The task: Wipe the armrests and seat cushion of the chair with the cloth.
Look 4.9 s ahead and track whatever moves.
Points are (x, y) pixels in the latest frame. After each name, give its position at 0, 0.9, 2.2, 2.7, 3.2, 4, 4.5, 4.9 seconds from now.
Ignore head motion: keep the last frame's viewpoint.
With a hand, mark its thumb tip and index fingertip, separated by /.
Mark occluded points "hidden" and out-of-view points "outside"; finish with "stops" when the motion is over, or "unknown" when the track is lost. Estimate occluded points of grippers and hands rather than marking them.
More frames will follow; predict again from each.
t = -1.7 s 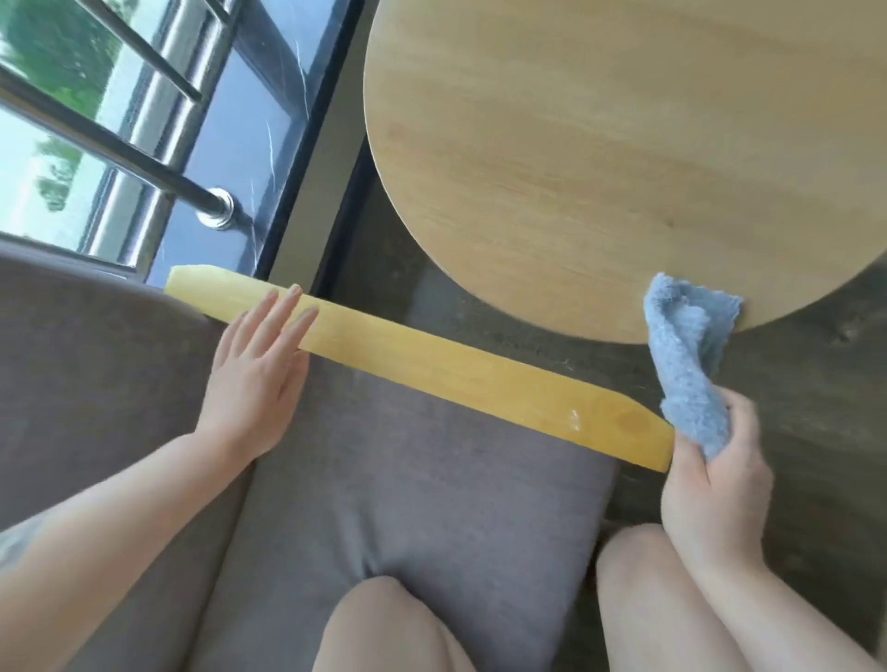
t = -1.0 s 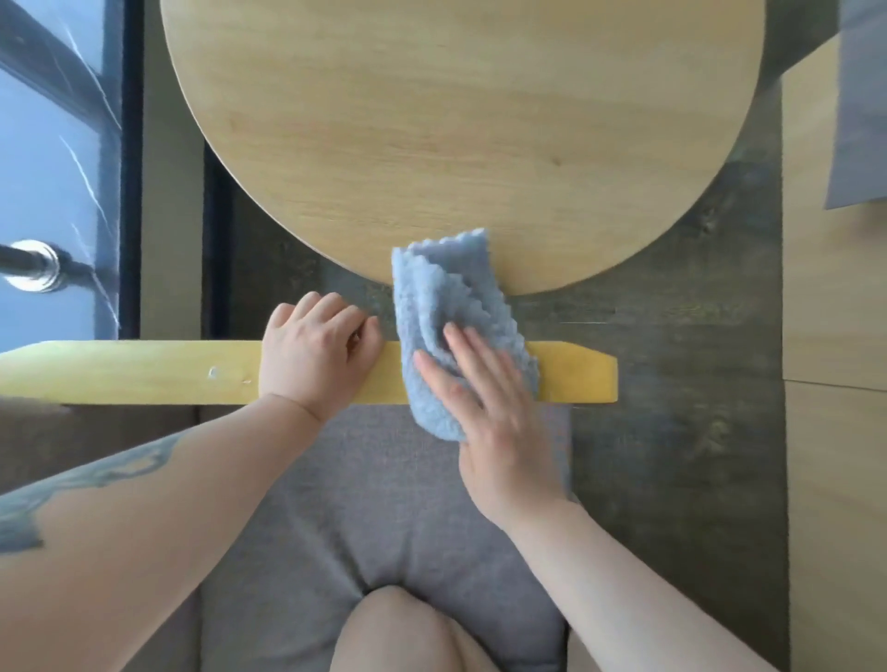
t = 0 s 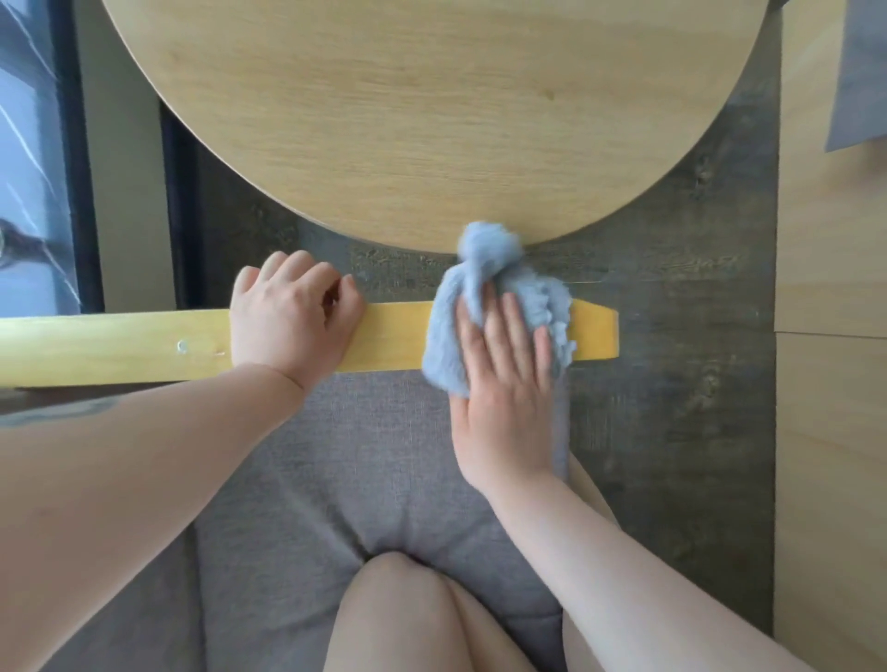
light blue cleaning cloth: (495, 308) (549, 301) (429, 325) (413, 318) (329, 291) (333, 322) (305, 296) (248, 306)
left hand: (337, 271)/(320, 307) (336, 269)/(320, 303) (331, 288)/(333, 315) (69, 283)/(79, 305) (58, 282)/(69, 316) (58, 282)/(61, 318) (63, 281)/(67, 314) (70, 283)/(74, 310)
right hand: (466, 370)/(471, 296) (528, 354)/(541, 285) (436, 403)/(403, 336) (401, 390)/(390, 314) (305, 349)/(314, 270) (369, 398)/(314, 341) (288, 369)/(285, 291) (250, 383)/(223, 305)

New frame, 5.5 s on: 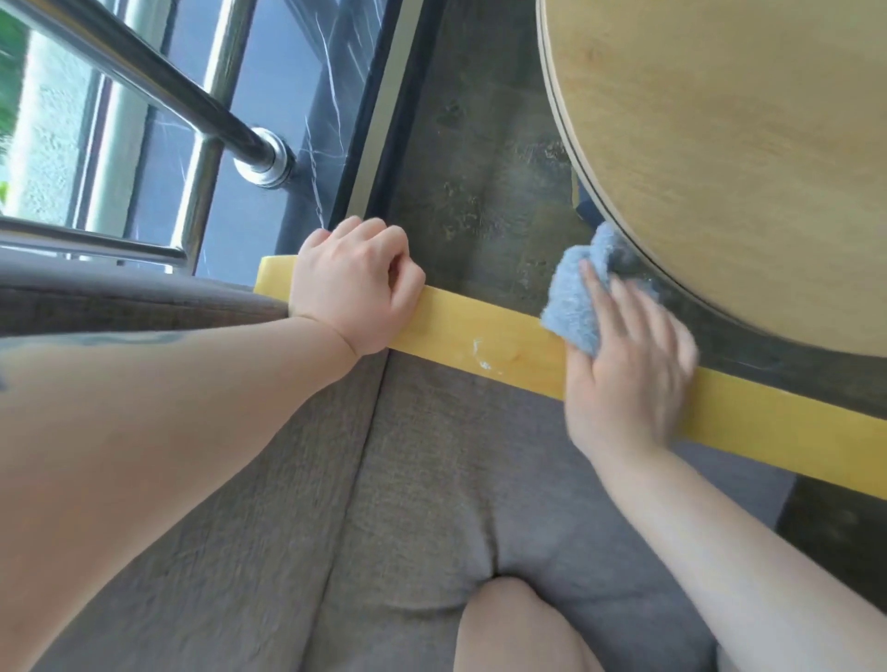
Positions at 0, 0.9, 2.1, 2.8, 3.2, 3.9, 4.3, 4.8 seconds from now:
light blue cleaning cloth: (589, 288) (564, 307) (668, 375) (615, 360) (831, 416) (879, 440) (841, 435) (738, 385)
left hand: (403, 251)/(394, 273) (392, 254)/(376, 295) (443, 275)/(394, 221) (453, 286)/(388, 222) (452, 280)/(390, 218) (649, 352)/(579, 329) (648, 351)/(573, 325) (817, 449)/(696, 419)
right hand: (578, 338)/(593, 263) (527, 357)/(540, 278) (647, 448)/(640, 371) (613, 457)/(592, 382) (771, 467)/(804, 398) outside/(853, 453) outside/(815, 467) (773, 479)/(717, 439)

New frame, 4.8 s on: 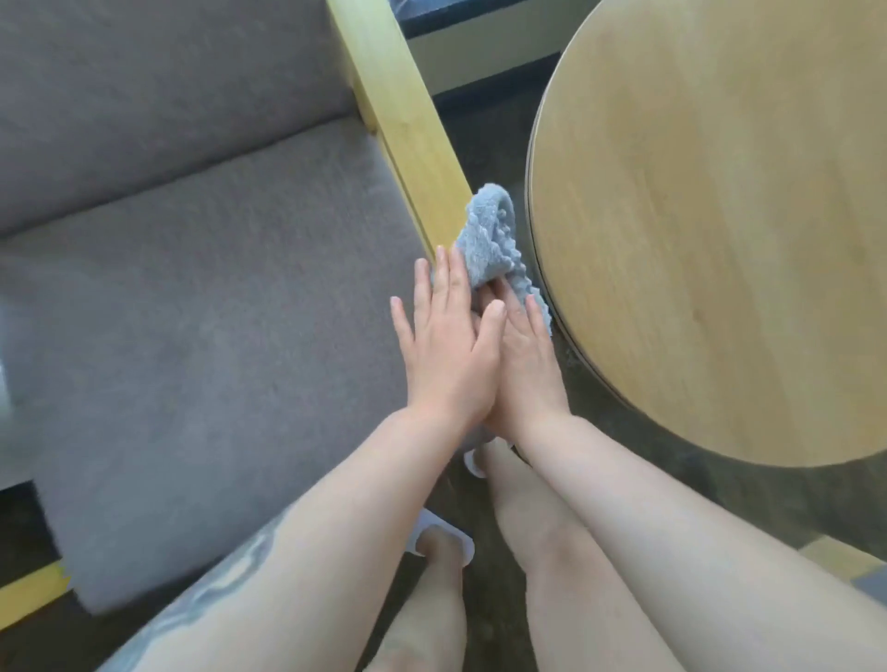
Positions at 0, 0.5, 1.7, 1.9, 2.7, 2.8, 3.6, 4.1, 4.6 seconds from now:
light blue cleaning cloth: (496, 256) (431, 182) outside outside (456, 120) (433, 77) outside outside (400, 12)
left hand: (495, 300)/(456, 243) (448, 225)/(393, 220) (374, 144)/(358, 162) (374, 142)/(358, 160) (379, 133)/(362, 163) (382, 139)/(375, 166) (394, 131)/(365, 142) (393, 127)/(363, 141) (395, 121)/(365, 138)
right hand: (460, 355)/(455, 280) (508, 232)/(451, 230) (358, 37)/outside outside (437, 123)/(417, 132) (414, 115)/(392, 86) (356, 30)/outside outside (393, 28)/(378, 23)

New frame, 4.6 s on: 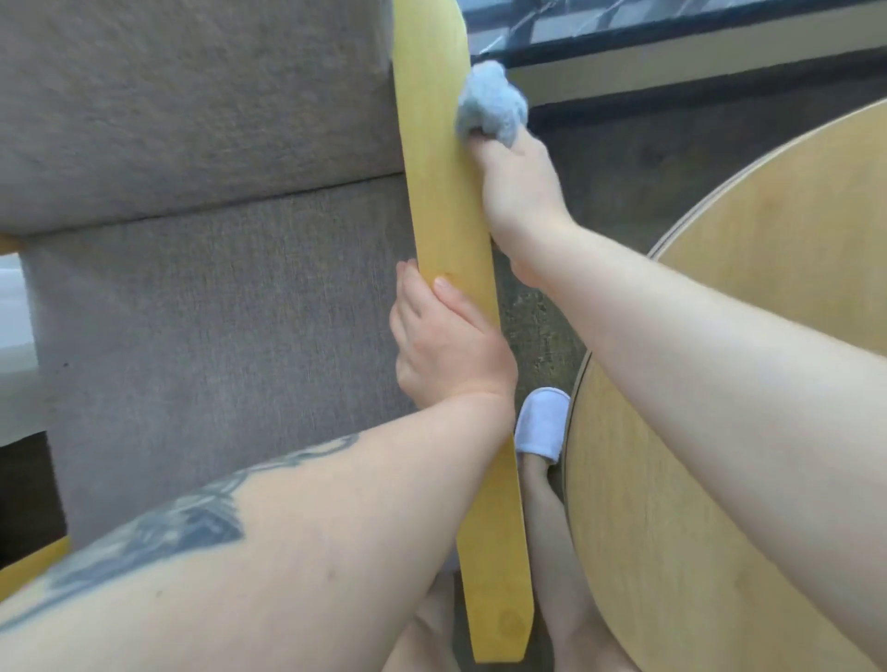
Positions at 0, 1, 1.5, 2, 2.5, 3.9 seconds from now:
light blue cleaning cloth: (492, 104) (535, 506) (519, 539) (506, 588) (497, 496) (442, 78)
left hand: (435, 283)/(407, 257) (491, 449)/(471, 379) (489, 454)/(468, 384) (487, 458)/(472, 387) (474, 477)/(475, 397) (441, 209)/(401, 166)
right hand: (475, 130)/(462, 105) (506, 565)/(522, 501) (487, 646)/(486, 566) outside/(464, 622) (470, 604)/(451, 530) (446, 196)/(427, 128)

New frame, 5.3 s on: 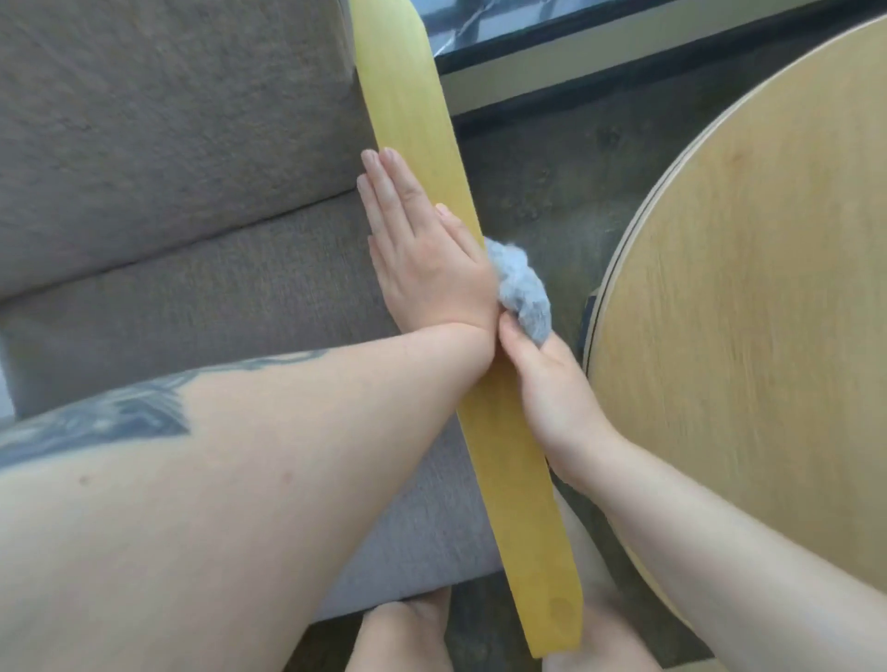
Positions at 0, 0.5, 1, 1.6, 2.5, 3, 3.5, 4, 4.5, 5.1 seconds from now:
light blue cleaning cloth: (518, 288) (518, 342) (527, 515) (580, 523) (529, 399) (454, 230) (384, 26) (391, 26) (542, 503) (551, 538)
left hand: (432, 210)/(384, 162) (460, 278)/(407, 218) (506, 390)/(449, 327) (511, 421)/(475, 366) (508, 423)/(459, 368) (496, 388)/(445, 333) (492, 391)/(447, 337) (497, 387)/(445, 332) (482, 397)/(437, 336) (499, 456)/(455, 395)
right hand: (493, 308)/(474, 273) (479, 402)/(493, 328) (468, 630)/(469, 548) (557, 591)/(563, 514) (507, 471)/(508, 388) (465, 320)/(445, 259) (394, 135)/(383, 48) (416, 96)/(401, 7) (515, 595)/(504, 522) (542, 611)/(500, 553)

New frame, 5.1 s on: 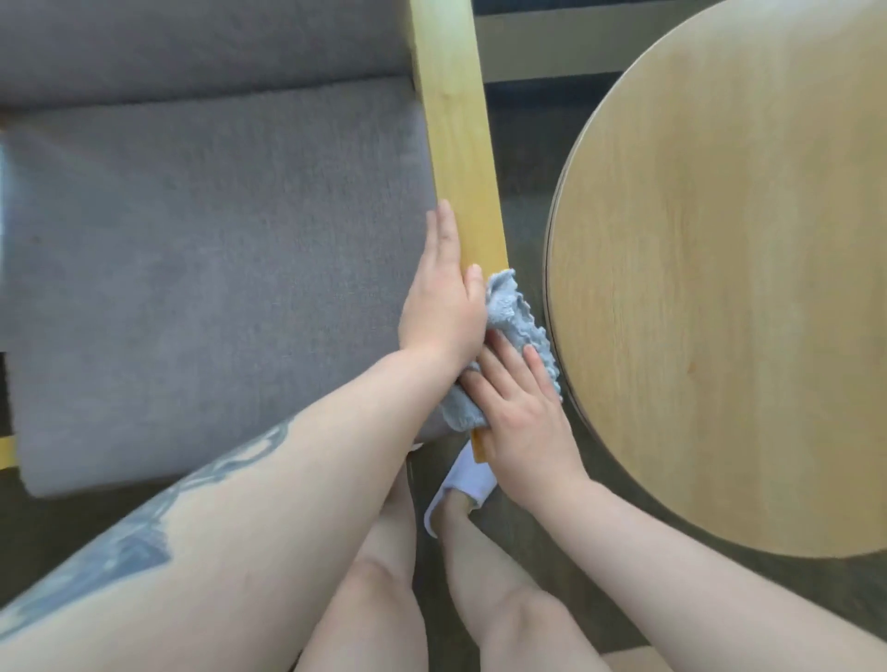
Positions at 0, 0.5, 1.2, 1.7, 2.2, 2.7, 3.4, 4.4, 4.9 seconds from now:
light blue cleaning cloth: (506, 344) (340, 384) outside outside outside outside outside outside outside
left hand: (470, 260)/(441, 200) (303, 408)/(314, 379) outside outside outside outside outside outside outside
right hand: (491, 409)/(459, 360) (355, 442)/(314, 393) outside outside outside outside outside outside outside

